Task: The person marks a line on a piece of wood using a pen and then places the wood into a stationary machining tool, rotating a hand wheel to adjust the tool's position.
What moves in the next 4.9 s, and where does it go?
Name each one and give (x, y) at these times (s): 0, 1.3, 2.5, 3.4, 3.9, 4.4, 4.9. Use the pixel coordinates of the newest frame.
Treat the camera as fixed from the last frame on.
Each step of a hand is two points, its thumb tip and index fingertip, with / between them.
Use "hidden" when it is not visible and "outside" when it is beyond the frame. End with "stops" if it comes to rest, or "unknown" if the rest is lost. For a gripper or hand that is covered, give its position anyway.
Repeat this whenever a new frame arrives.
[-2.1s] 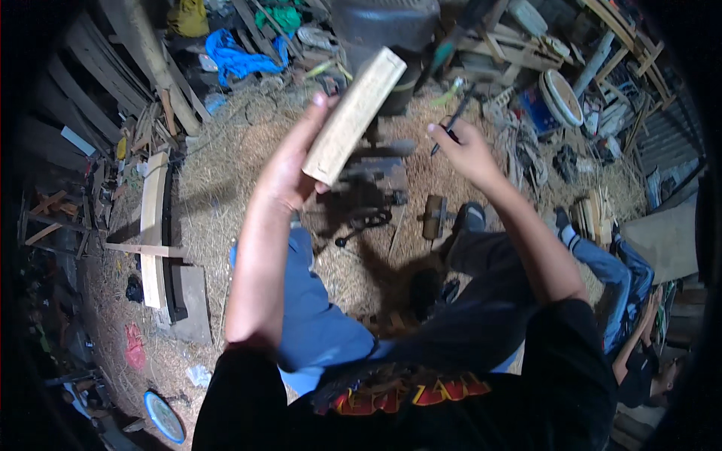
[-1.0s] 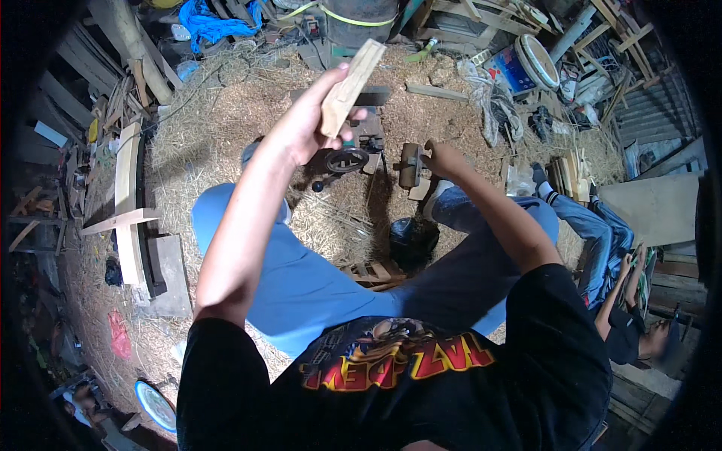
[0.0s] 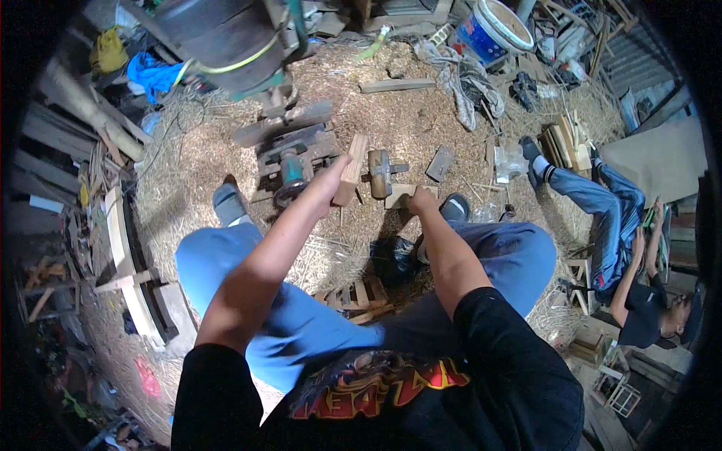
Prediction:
pale wooden block: (352, 167) (341, 129) (218, 140) (193, 162) (200, 164) (195, 165) (178, 166)
dark brown wooden block: (440, 163) (430, 162) (357, 136) (379, 136) (316, 252) (323, 258) (305, 258)
metal lever with black knob: (278, 223) (278, 223) (278, 223) (278, 223) (278, 222) (293, 222) (279, 215)
left hand: (348, 155)/(353, 167) (350, 135)/(350, 129) (209, 126)/(216, 137) (189, 148)/(194, 179) (194, 149)/(200, 176) (187, 150)/(201, 157) (169, 153)/(188, 154)
right hand: (408, 197)/(417, 191) (429, 175)/(441, 175) (361, 128)/(375, 122) (366, 143)/(371, 141) (291, 225)/(286, 205) (296, 230)/(291, 216) (288, 231)/(282, 224)

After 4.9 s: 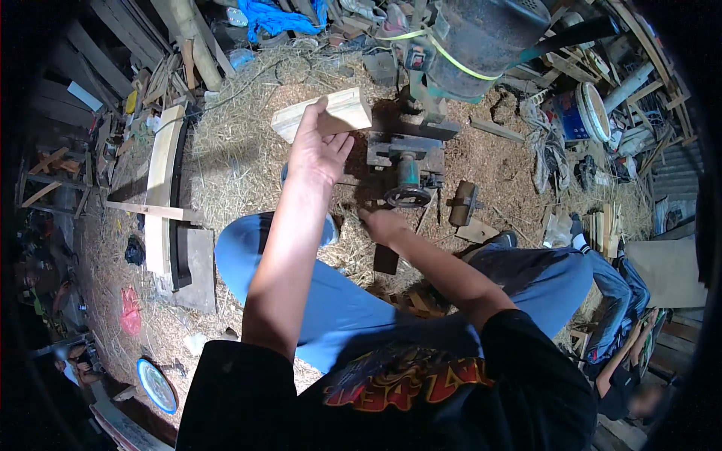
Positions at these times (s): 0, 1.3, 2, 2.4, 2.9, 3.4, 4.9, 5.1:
pale wooden block: (322, 116) (343, 150) (374, 133) (381, 132) (392, 133) (391, 133) (431, 138) (433, 138)
dark brown wooden block: (387, 257) (485, 177) (448, 133) (440, 131) (443, 132) (437, 132) (426, 146) (429, 147)
left hand: (328, 99)/(332, 110) (353, 139)/(315, 152) (362, 128)/(342, 142) (370, 135)/(342, 141) (376, 140)/(343, 145) (377, 142)/(362, 142) (404, 146)/(391, 143) (406, 144)/(392, 143)
right hand: (373, 225)/(368, 216) (504, 178)/(503, 168) (459, 149)/(458, 139) (449, 150)/(447, 140) (441, 145)/(438, 137) (437, 150)/(435, 138) (441, 140)/(442, 145) (442, 141)/(440, 146)

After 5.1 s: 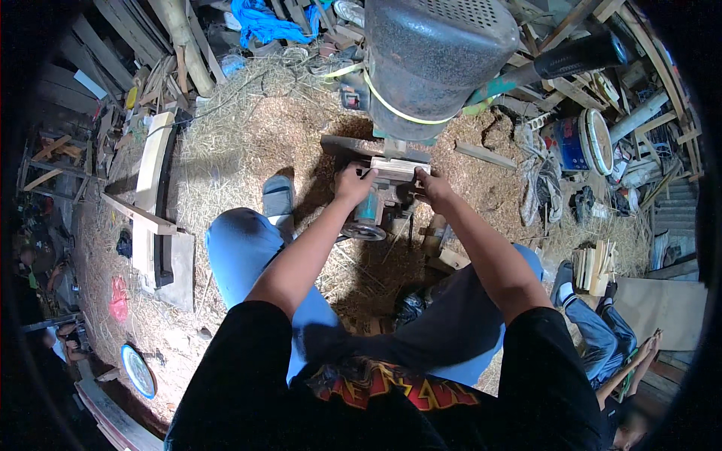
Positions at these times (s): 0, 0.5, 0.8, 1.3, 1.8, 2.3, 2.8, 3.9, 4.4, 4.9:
metal lever with black knob: (332, 241) (332, 241) (332, 241) (332, 241) (332, 241) (332, 241) (332, 241) (330, 232) (362, 248) (361, 248)
left hand: (374, 171)/(361, 168) (371, 171)/(361, 169) (368, 169)/(358, 167) (364, 169)/(355, 167) (360, 172)/(355, 169) (367, 174)/(358, 160) (368, 176)/(353, 163) (330, 236)/(327, 244) (367, 245)/(363, 252) (367, 249)/(359, 254)
right hand: (415, 168)/(414, 172) (419, 167)/(417, 173) (421, 170)/(414, 176) (418, 169)/(416, 173) (413, 170)/(410, 175) (413, 168)/(410, 167) (411, 172)/(412, 179) (387, 239)/(381, 221) (392, 235)/(389, 226) (391, 239)/(386, 227)

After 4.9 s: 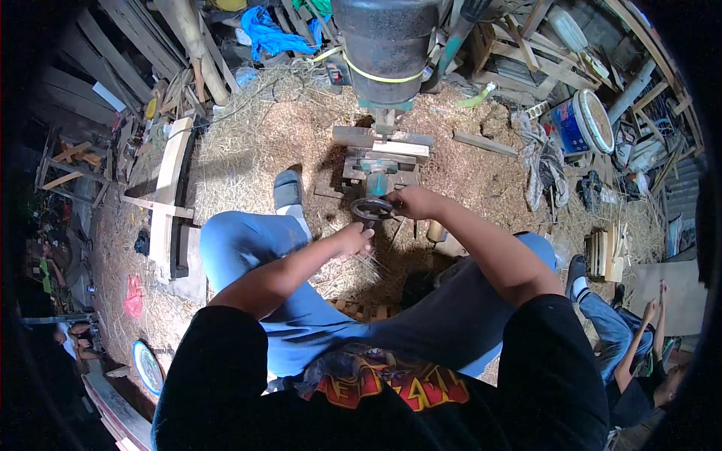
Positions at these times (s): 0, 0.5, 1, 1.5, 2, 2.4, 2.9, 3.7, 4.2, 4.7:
pale wooden block: (400, 148) (400, 148) (400, 148) (400, 148) (400, 148) (400, 148) (421, 150) (412, 149) stops
metal hand wheel: (373, 209) (377, 209) (379, 210) (400, 212) stops
metal lever with black knob: (367, 228) (366, 229) (389, 227) (400, 236) (402, 235) (404, 231) (404, 231) (404, 231) hidden hidden
left hand: (373, 231)/(366, 238) (339, 188)/(341, 182) (374, 206)/(370, 204) (393, 211)/(388, 208) (395, 209)/(398, 204) (402, 212)/(403, 204) (396, 177)/(396, 178) (389, 172)/(383, 157) (394, 179)/(396, 165) (392, 176)/(383, 158)
right hand: (394, 217)/(390, 207) (394, 239)/(399, 226) (399, 243)/(398, 234) (407, 257)/(417, 244) (412, 251)/(414, 238) (445, 216)/(445, 210) (448, 161)/(460, 156) (433, 171)/(439, 162) (429, 177)/(428, 173) (429, 171)/(434, 160)

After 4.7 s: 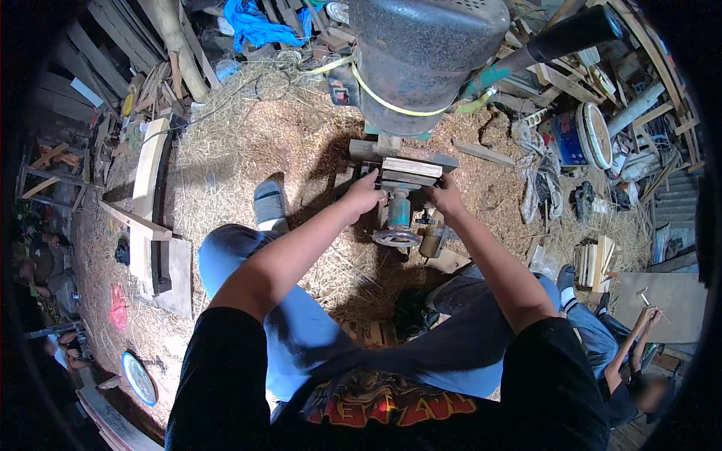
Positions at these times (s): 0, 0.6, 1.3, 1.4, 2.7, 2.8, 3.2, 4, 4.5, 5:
right hand: (425, 187)/(430, 173) (422, 190)/(426, 174) (418, 190)/(422, 173) (417, 191)/(420, 173) (417, 194)/(423, 171) (417, 194)/(422, 171) (421, 193)/(426, 170) (422, 203)/(428, 191) (419, 210)/(425, 197) (421, 200)/(422, 187)

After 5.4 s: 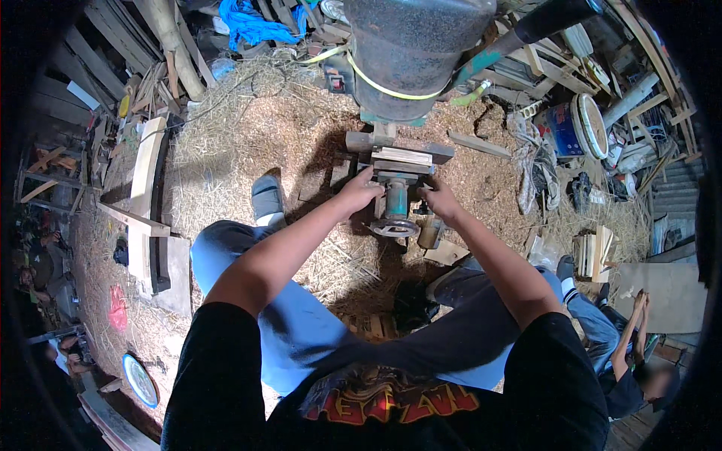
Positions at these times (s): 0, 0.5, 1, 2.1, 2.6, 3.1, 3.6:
left hand: (384, 190)/(376, 166) (385, 186)/(369, 166) (390, 187)/(377, 164) (373, 195)/(372, 164) stops
right hand: (418, 191)/(420, 178) (417, 190)/(418, 178) (418, 190)/(421, 175) (416, 215)/(402, 220) (402, 215)/(414, 215) (389, 228)/(408, 209) (400, 224)/(414, 208)

